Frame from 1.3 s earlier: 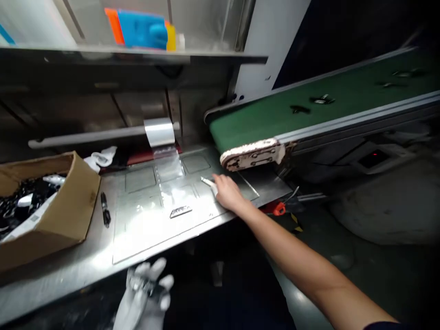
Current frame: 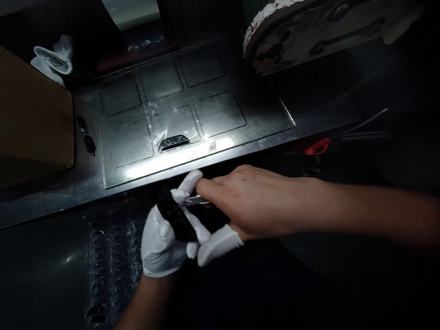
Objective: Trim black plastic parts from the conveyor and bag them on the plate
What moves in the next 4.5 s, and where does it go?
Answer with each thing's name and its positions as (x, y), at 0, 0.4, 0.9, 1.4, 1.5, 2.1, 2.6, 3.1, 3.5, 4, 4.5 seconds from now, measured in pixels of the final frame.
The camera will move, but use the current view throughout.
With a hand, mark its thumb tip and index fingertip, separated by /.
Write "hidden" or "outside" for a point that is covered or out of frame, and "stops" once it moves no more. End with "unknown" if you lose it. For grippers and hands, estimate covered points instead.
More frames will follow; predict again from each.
beige utility knife: (199, 200) (200, 198) (205, 199) (266, 146) (243, 144) (218, 183) (274, 120) (205, 187) (203, 195) (205, 192) (217, 129)
black trapezoid plastic part: (176, 215) (179, 210) (184, 204) (198, 200) (203, 202) (206, 207) (200, 208) (174, 200) (175, 200) (174, 196) (156, 189)
left hand: (161, 223)/(186, 193) (169, 215)/(190, 188) (178, 207)/(193, 188) (196, 201)/(206, 184) (200, 203)/(210, 186) (210, 208)/(212, 193) (199, 205)/(214, 203) (172, 201)/(174, 186) (173, 199)/(173, 186) (177, 196)/(172, 185) (147, 187)/(156, 180)
right hand: (221, 221)/(196, 193) (220, 212)/(200, 193) (219, 208)/(213, 198) (254, 156)/(232, 159) (254, 154)/(233, 145) (241, 176)/(209, 173) (230, 175)/(223, 185) (226, 177)/(212, 178) (226, 188)/(210, 188) (230, 185)/(214, 186) (235, 140)/(213, 127)

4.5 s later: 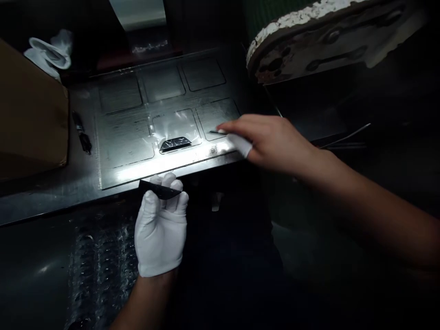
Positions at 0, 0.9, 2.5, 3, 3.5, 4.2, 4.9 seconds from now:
beige utility knife: (220, 132) (248, 119) (248, 119) (248, 119) (248, 119) (248, 119) hidden
black trapezoid plastic part: (159, 190) (191, 183) (197, 199) (197, 189) (206, 187) (207, 196) (172, 129)
red air blow gun: (316, 151) (316, 151) hidden (256, 194) (358, 177) (314, 151) hidden
left hand: (150, 187)/(160, 180) (182, 174)/(195, 176) (199, 200)/(201, 192) (204, 191)/(202, 188) (213, 188)/(213, 185) (211, 197)/(208, 188) (154, 191)/(164, 177)
right hand: (238, 143)/(216, 130) (244, 181)/(246, 170) unknown

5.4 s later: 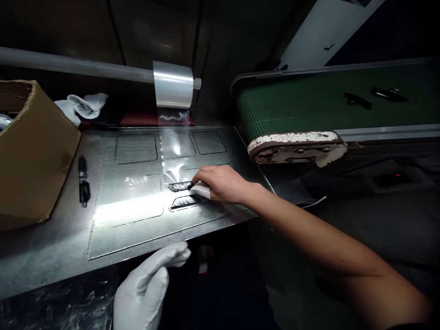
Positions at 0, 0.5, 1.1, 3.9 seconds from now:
beige utility knife: hidden (244, 184) (181, 188) (237, 179)
right hand: (206, 188)/(199, 186) (254, 189)/(250, 185) (195, 188)/(181, 186) (198, 274)/(189, 267)

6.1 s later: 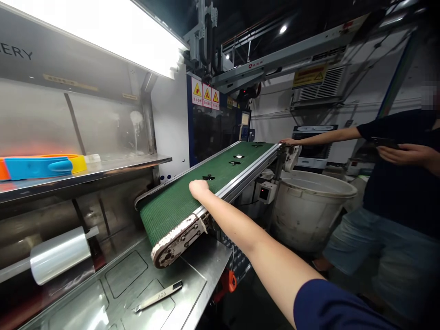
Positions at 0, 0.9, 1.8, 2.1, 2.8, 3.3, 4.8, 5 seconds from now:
right hand: (190, 195)/(192, 189) outside outside outside outside outside outside outside

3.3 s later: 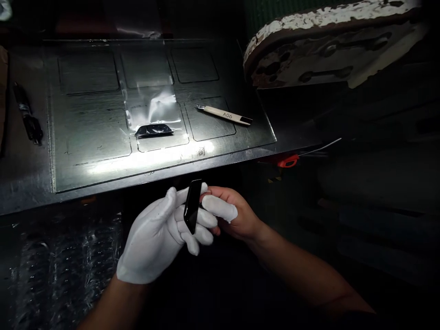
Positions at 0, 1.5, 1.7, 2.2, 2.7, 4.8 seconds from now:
black trapezoid plastic part: (192, 205) (186, 224) (184, 214) (174, 221) (172, 216) hidden
small black plastic sprue: hidden (201, 221) (197, 214) (185, 214) (184, 207) hidden
left hand: (177, 187)/(212, 191) (179, 214)/(202, 198) (160, 203)/(194, 194) (160, 221)/(188, 198) (168, 221)/(183, 198) unknown
right hand: (202, 198)/(203, 211) (201, 216)/(206, 220) (201, 212)/(203, 214) (202, 218)/(185, 220) (190, 209)/(188, 206) (228, 113)/(217, 104)

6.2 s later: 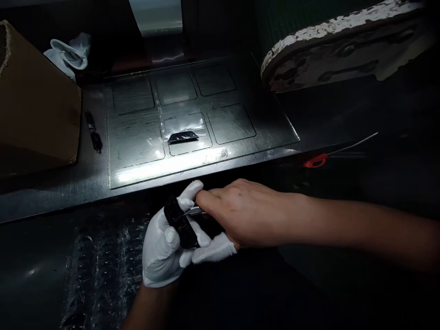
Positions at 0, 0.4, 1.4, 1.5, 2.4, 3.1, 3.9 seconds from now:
beige utility knife: (198, 210) (200, 214) (247, 188) (249, 190) (295, 150) (255, 180) (219, 207)
black trapezoid plastic part: (180, 222) (181, 221) (228, 211) (232, 215) (220, 222) (189, 213) (190, 209)
left hand: (171, 226)/(194, 199) (173, 227)/(188, 201) (230, 214)/(234, 199) (234, 216)/(235, 201) (226, 217)/(232, 214) (189, 215)/(189, 200) (194, 210)/(189, 198)
right hand: (218, 232)/(203, 211) (215, 232)/(208, 215) (258, 192)/(232, 179) (258, 192)/(230, 181) (247, 187)/(234, 192) unknown

